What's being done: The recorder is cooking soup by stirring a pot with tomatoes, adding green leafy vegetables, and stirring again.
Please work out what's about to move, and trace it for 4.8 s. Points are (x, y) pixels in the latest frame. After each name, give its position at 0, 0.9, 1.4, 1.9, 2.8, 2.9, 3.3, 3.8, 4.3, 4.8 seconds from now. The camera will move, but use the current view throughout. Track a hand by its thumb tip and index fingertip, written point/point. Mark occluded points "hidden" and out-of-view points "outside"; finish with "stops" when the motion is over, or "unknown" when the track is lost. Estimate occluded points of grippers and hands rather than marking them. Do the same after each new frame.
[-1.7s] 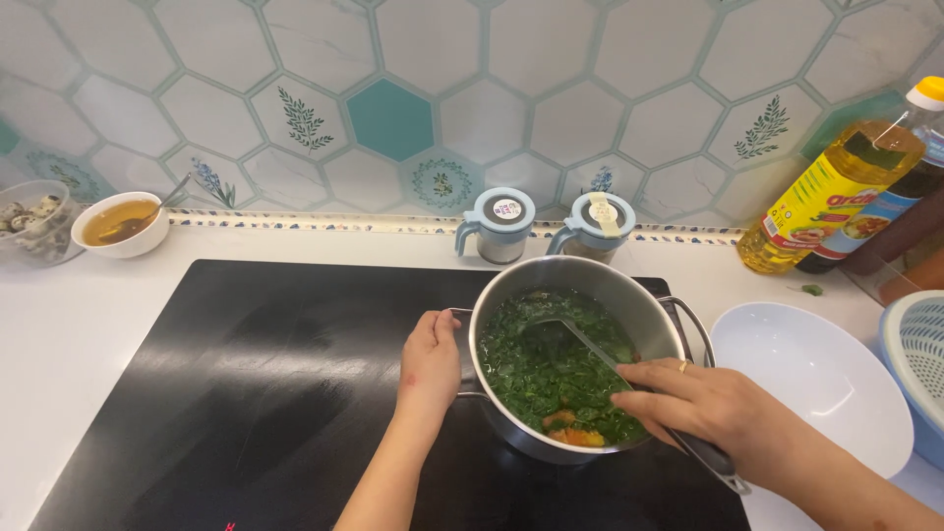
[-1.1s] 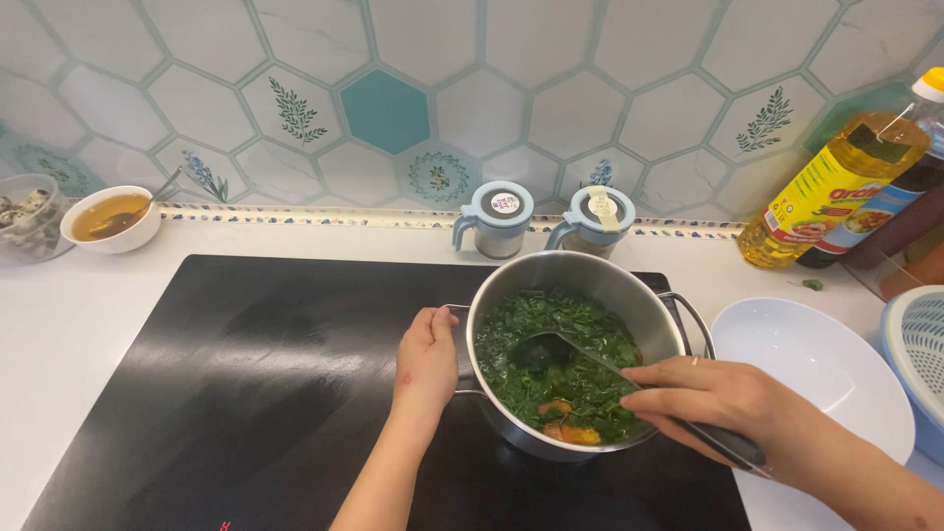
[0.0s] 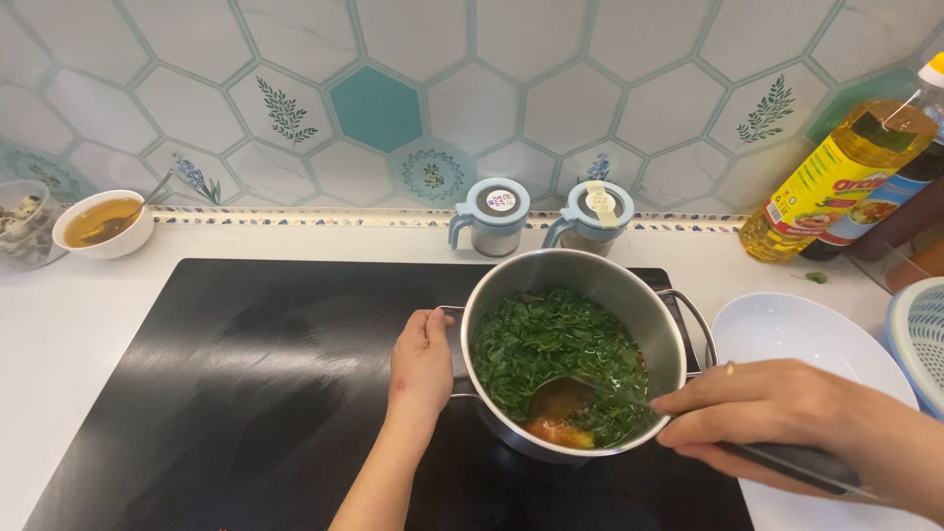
metal ladle with black handle: (679, 422) (660, 311) (622, 372) (643, 350) (624, 377) (621, 356) (598, 406) (625, 360) (643, 422) (709, 385)
right hand: (697, 456)/(668, 438) (687, 279)/(666, 292) (637, 418)/(623, 399) (659, 391)/(639, 370) (641, 423)/(614, 402) (643, 410)/(613, 382) (640, 461)/(598, 443) (651, 414)/(612, 384) (663, 472)/(632, 444) (742, 433)/(710, 401)

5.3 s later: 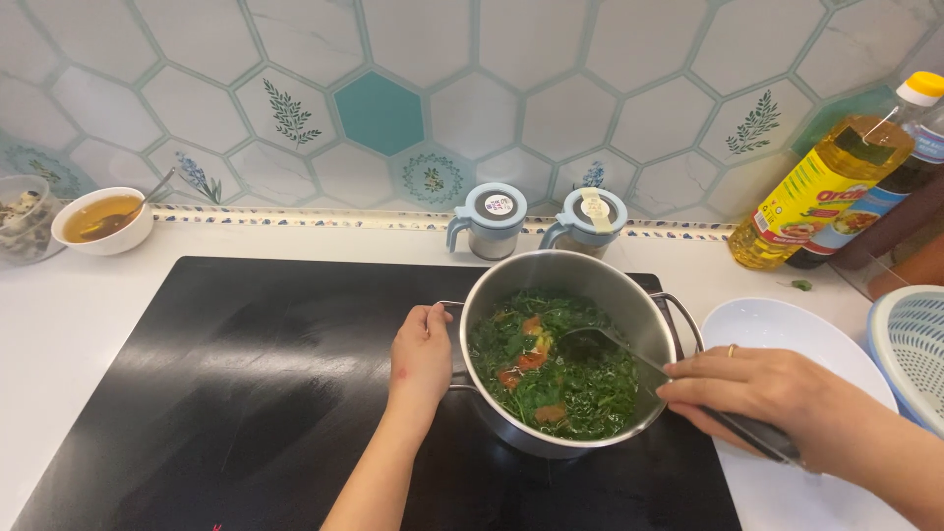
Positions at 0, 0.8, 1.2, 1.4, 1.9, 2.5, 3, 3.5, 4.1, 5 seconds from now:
metal ladle with black handle: (667, 375) (665, 361) (645, 362) (666, 357) (642, 354) (591, 367) (623, 321) (646, 325) (646, 333) (683, 348)
right hand: (694, 418)/(670, 395) (683, 407)/(660, 377) (658, 407)/(636, 381) (684, 403)/(664, 378) (658, 400)/(637, 372) (604, 412)/(585, 395) (631, 376)/(627, 352) (649, 366)/(648, 349) (661, 369)/(653, 334) (722, 411)/(693, 375)

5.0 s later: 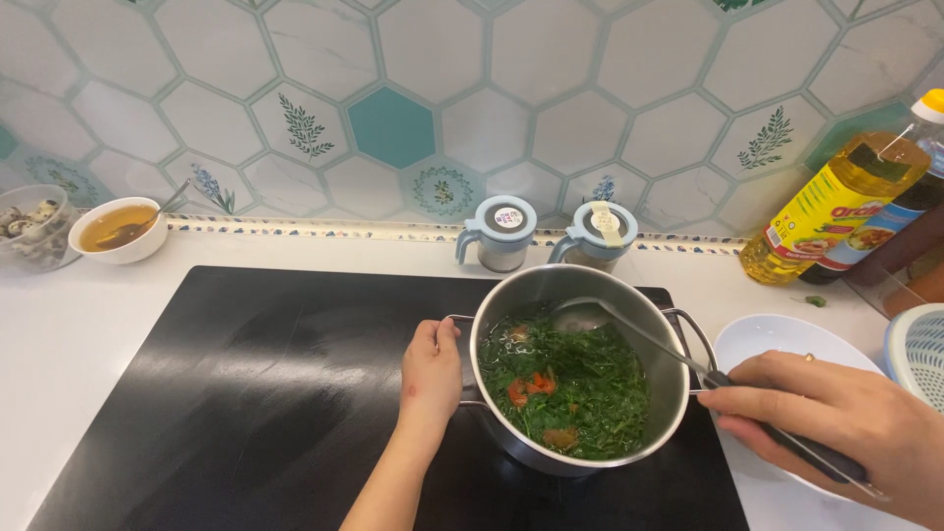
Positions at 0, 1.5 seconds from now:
metal ladle with black handle: (699, 370) (665, 395)
right hand: (740, 435)/(710, 398) (697, 450)/(672, 423)

